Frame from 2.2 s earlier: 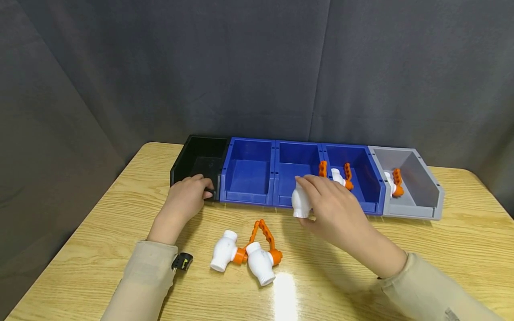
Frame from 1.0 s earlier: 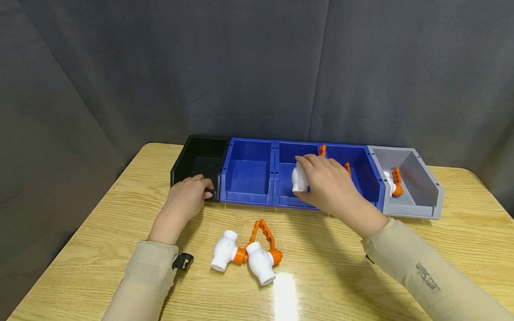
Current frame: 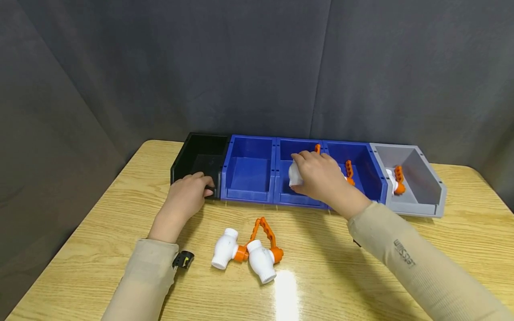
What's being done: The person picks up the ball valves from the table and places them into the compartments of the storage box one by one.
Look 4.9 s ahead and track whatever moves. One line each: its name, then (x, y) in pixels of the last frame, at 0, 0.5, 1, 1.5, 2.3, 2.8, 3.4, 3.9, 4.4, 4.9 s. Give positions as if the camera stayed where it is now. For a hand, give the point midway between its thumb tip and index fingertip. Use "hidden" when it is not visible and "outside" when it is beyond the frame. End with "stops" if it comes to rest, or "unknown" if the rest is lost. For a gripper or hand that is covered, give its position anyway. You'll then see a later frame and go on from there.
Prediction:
right hand: (292, 173) (290, 175) (290, 175) (291, 177) (291, 177) (291, 177) (289, 179) (286, 178) (293, 180) (305, 180)

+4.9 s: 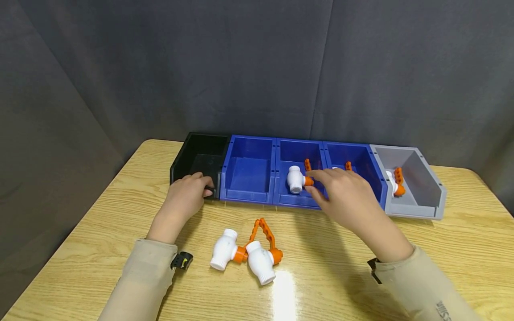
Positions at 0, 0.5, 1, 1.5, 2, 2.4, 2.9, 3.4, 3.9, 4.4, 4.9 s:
right hand: (305, 181) (327, 177) (347, 175) (372, 173) (386, 172) (390, 174) (396, 179) (390, 190) (388, 199) (388, 204) (388, 205)

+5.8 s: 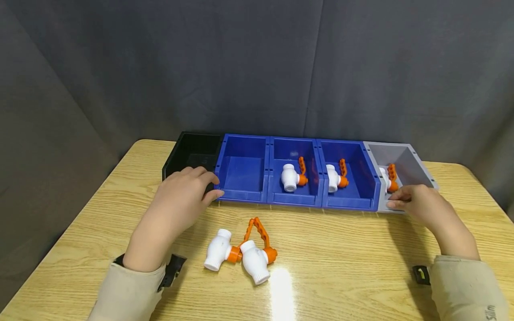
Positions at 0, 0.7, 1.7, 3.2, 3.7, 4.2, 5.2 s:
white ball valve with orange handle: (258, 259) (258, 259) (258, 259) (258, 258) (260, 258) (268, 254) (275, 260)
left hand: (223, 188) (253, 210) (268, 241) (265, 257) (266, 258) (274, 254) (278, 258)

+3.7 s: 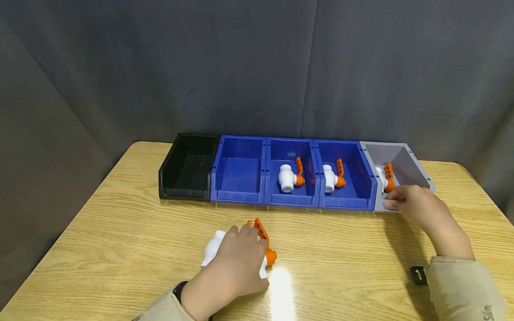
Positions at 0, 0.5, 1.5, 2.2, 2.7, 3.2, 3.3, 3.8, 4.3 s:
white ball valve with orange handle: (258, 259) (266, 255) (273, 261) (256, 249) (242, 236) (235, 220) (235, 215) (233, 199) (231, 183)
left hand: (264, 259) (271, 255) (276, 259) (259, 248) (248, 237) (244, 223) (244, 218) (242, 203) (239, 189)

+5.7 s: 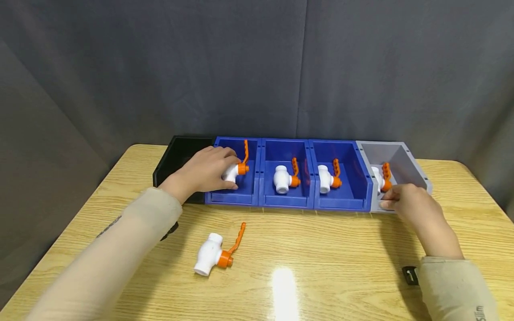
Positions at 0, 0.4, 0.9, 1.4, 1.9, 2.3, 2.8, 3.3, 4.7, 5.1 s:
left hand: (241, 175) (244, 175) (244, 179) (244, 180) (243, 180) (244, 179) (239, 173) (234, 174) (234, 225) (233, 237)

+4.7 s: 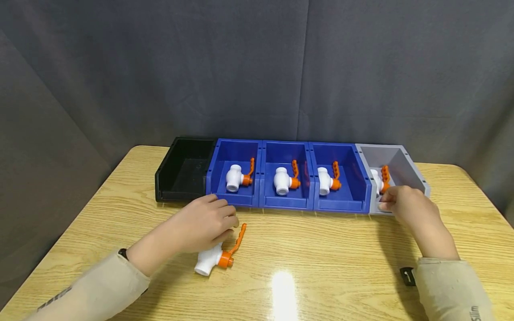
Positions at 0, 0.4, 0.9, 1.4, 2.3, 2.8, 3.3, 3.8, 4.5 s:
white ball valve with orange handle: (214, 255) (214, 255) (214, 255) (214, 255) (214, 256) (212, 256) (211, 256) (205, 244) (195, 223)
left hand: (235, 225) (233, 237) (230, 245) (231, 252) (227, 256) (224, 256) (223, 256) (217, 244) (209, 225)

